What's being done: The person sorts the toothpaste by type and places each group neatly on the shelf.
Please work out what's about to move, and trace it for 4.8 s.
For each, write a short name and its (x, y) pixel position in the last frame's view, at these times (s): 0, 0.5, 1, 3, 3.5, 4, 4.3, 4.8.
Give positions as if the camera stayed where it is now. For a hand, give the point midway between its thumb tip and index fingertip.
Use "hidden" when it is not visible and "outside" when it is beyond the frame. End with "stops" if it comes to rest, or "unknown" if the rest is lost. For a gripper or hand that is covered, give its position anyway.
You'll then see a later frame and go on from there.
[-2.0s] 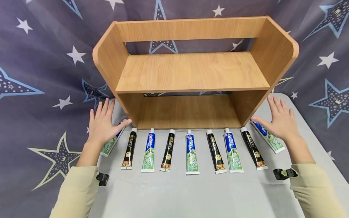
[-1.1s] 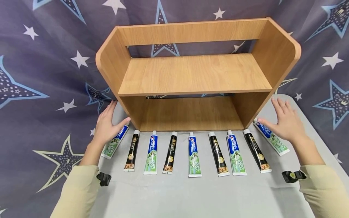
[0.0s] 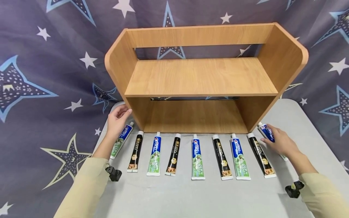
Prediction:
blue and green toothpaste tube: (273, 141) (275, 142) (277, 142) (276, 145) (276, 147) (275, 148) (273, 149) (266, 149)
right hand: (259, 131) (265, 134) (267, 135) (267, 137) (267, 140) (266, 141) (264, 142) (259, 142)

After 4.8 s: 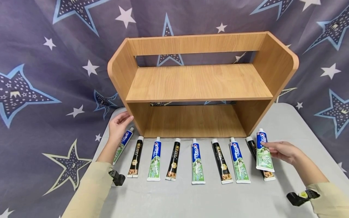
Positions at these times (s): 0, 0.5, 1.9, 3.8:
blue and green toothpaste tube: (263, 151) (261, 153) (257, 145) (261, 116)
right hand: (258, 145) (255, 147) (252, 137) (253, 107)

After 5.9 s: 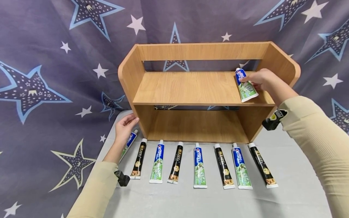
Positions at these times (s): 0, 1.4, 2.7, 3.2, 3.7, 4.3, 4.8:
right hand: (242, 80) (245, 81) (242, 81) (242, 81) (243, 81) (253, 97) (256, 126)

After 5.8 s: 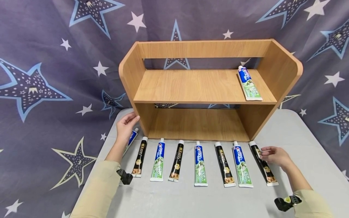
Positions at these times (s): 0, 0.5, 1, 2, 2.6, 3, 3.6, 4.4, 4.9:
black toothpaste tube: (263, 163) (263, 164) (261, 163) (261, 161) (256, 158) (253, 157) (245, 152) (237, 140) (235, 133)
right hand: (257, 153) (256, 158) (253, 158) (253, 155) (248, 152) (245, 151) (237, 147) (229, 138) (228, 133)

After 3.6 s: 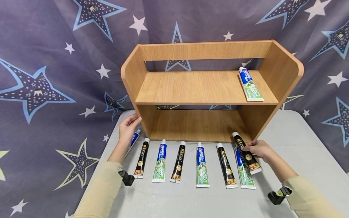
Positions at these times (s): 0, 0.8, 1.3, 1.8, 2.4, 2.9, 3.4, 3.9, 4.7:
black toothpaste tube: (246, 153) (239, 141) (236, 134) (232, 126) (230, 125) stops
right hand: (239, 148) (231, 139) (230, 134) (226, 126) (228, 124) (227, 122) (228, 122) (228, 128) (235, 146)

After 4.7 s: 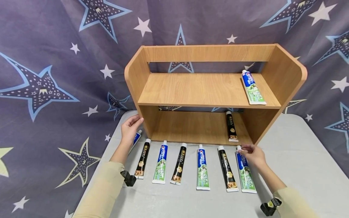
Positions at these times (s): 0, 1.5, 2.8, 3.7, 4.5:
blue and green toothpaste tube: (245, 170) (242, 170) (239, 159) (236, 146) (235, 144)
right hand: (237, 149) (238, 165) (232, 156) (229, 142) (230, 139)

